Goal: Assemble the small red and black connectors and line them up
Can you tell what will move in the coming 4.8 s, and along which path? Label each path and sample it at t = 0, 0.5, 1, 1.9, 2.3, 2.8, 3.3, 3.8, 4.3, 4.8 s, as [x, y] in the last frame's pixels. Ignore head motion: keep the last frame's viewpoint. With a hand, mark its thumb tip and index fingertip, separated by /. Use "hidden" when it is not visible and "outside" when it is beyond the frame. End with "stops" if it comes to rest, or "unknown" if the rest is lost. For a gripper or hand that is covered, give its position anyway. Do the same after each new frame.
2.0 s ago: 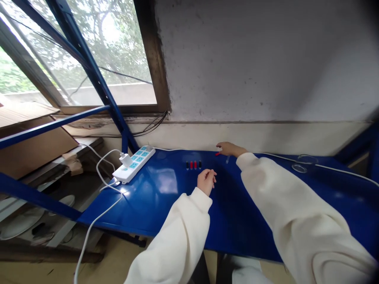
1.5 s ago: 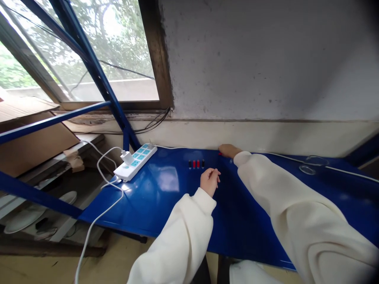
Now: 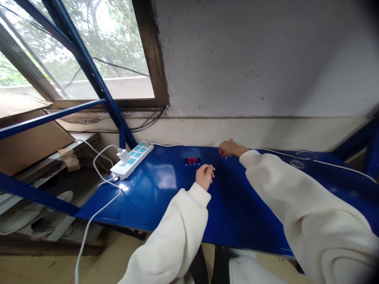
black connector: [199, 160] [199, 160] [202, 160] [208, 161] [215, 162] [214, 165] [213, 166] [214, 165] [203, 164] [201, 164]
left hand: [212, 165]/[214, 171] [211, 165]/[214, 171] [195, 160]/[199, 163] [210, 162]/[206, 158] [212, 163]/[210, 161] [212, 163]/[211, 165] [209, 161]/[207, 172] [212, 163]/[210, 162] [204, 159]/[205, 165] [208, 161]/[207, 160]
right hand: [223, 157]/[223, 156] [222, 158]/[221, 153] [204, 166]/[203, 159] [212, 163]/[209, 162] [224, 160]/[218, 161] [221, 161]/[220, 173] [221, 162]/[219, 174] [221, 162]/[220, 172] [216, 164]/[215, 169] [216, 165]/[214, 163]

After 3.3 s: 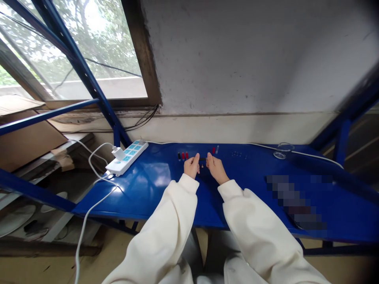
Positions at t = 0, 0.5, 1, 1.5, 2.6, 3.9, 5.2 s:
black connector: [203, 159] [203, 158] [193, 158] [192, 158] [201, 158] [213, 152] [214, 152]
red connector: [187, 155] [187, 155] [187, 155] [187, 155] [187, 155] [187, 155] [204, 156]
silver connector pin: hidden hidden [205, 158] [205, 157] [220, 155] [219, 153] [218, 152]
left hand: [199, 155]/[198, 165] [202, 156]/[201, 156] [195, 153]/[196, 158] [198, 155]/[198, 154] [206, 160]/[202, 162] [214, 155]/[212, 154] [202, 156]/[203, 155]
right hand: [209, 155]/[208, 166] [210, 155]/[209, 165] [206, 157]/[205, 162] [206, 158]/[204, 156] [218, 156]/[219, 156] [217, 155]/[218, 156] [210, 154]/[209, 162]

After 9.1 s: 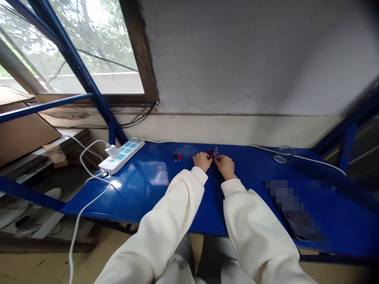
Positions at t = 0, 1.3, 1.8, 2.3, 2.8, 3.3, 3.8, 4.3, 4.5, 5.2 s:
red connector: [179, 157] [180, 157] [199, 156] [199, 156] [196, 156] [191, 156] [195, 157] [195, 158] [197, 158] [211, 158]
silver connector pin: hidden hidden hidden hidden hidden [200, 160] [218, 159] stops
left hand: [211, 158]/[209, 157] [193, 159]/[190, 152] [194, 155]/[196, 155] [198, 157]/[198, 154] [195, 155]/[196, 155] [196, 155]/[194, 156] [199, 157]/[197, 158] [200, 158]/[198, 158] [202, 159]/[200, 159] [212, 161]/[211, 160]
right hand: [215, 159]/[216, 160] [207, 162]/[209, 167] [206, 155]/[205, 162] [205, 156]/[205, 162] [202, 159]/[202, 158] [204, 164]/[203, 162] [218, 162]/[219, 162] stops

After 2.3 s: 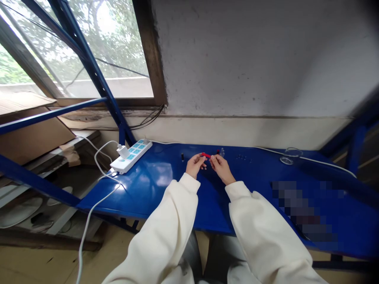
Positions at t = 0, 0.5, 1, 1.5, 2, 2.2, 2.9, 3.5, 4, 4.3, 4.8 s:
red connector: [207, 156] [203, 156] [199, 156] [202, 157] [203, 158] [204, 159] [217, 159] stops
black connector: [182, 157] [182, 157] [182, 157] [182, 157] [182, 157] [182, 157] [182, 157] [182, 157] [182, 157] [184, 157] [204, 156]
silver connector pin: hidden hidden [207, 160] [224, 159] stops
left hand: [205, 157]/[205, 155] [202, 155]/[203, 155] [203, 155]/[201, 156] [206, 158]/[204, 158] [207, 158]/[205, 159] [209, 160]/[207, 159] [218, 162]/[217, 161] [218, 163]/[216, 162] [194, 157]/[178, 151] [191, 155]/[181, 153] [202, 154]/[202, 153]
right hand: [212, 157]/[211, 162] [210, 159]/[208, 159] [211, 165]/[210, 163] [224, 163]/[225, 163] [222, 162]/[224, 163] [222, 162]/[223, 163] [222, 162]/[223, 163] [221, 163]/[224, 163] [217, 164]/[219, 169] [212, 164]/[215, 170] [210, 160]/[207, 163]

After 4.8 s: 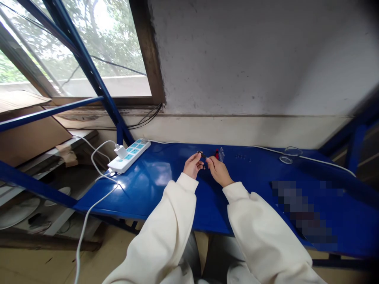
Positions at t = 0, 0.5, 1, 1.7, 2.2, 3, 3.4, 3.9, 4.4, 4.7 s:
black connector: [203, 155] [203, 156] [204, 156] [201, 155] [194, 152] [195, 152] [194, 153] [195, 152] [195, 152] [213, 162]
silver connector pin: hidden hidden hidden hidden [205, 153] [202, 155] [201, 157] [203, 160] [206, 162] [225, 163]
left hand: [201, 154]/[201, 153] [202, 154]/[203, 153] [201, 155]/[202, 153] [197, 153]/[199, 152] [190, 150]/[191, 151] [193, 152]/[192, 150] [193, 152]/[193, 150] [198, 154]/[198, 152] [200, 155]/[199, 154] [217, 165]/[214, 164]
right hand: [208, 160]/[206, 163] [209, 159]/[207, 160] [210, 159]/[209, 157] [209, 159]/[206, 157] [213, 158]/[211, 154] [207, 162]/[206, 160] [206, 163]/[205, 162] [204, 164]/[204, 164] [210, 167]/[210, 167] [224, 167]/[224, 167]

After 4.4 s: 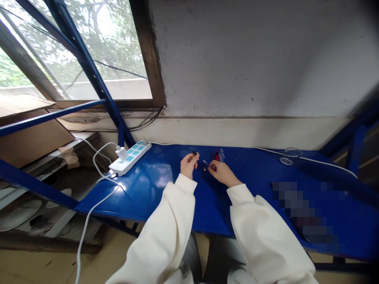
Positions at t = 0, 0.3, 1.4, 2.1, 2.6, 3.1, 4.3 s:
black connector: [195, 154] [213, 164] [216, 162] [216, 162] [195, 156] [194, 157] [199, 161]
silver connector pin: [206, 163] [225, 165] [223, 165] [223, 164] stops
left hand: [200, 156]/[200, 155] [217, 167]/[214, 165] [217, 166]/[218, 162] [217, 163]/[217, 162] [197, 155]/[195, 154] [195, 156]/[193, 155] [201, 159]/[201, 158]
right hand: [210, 168]/[210, 168] [224, 168]/[224, 168] [222, 167]/[223, 167] [222, 167]/[223, 168] [215, 160]/[216, 160] [205, 165]/[207, 164] [206, 164]/[207, 164]

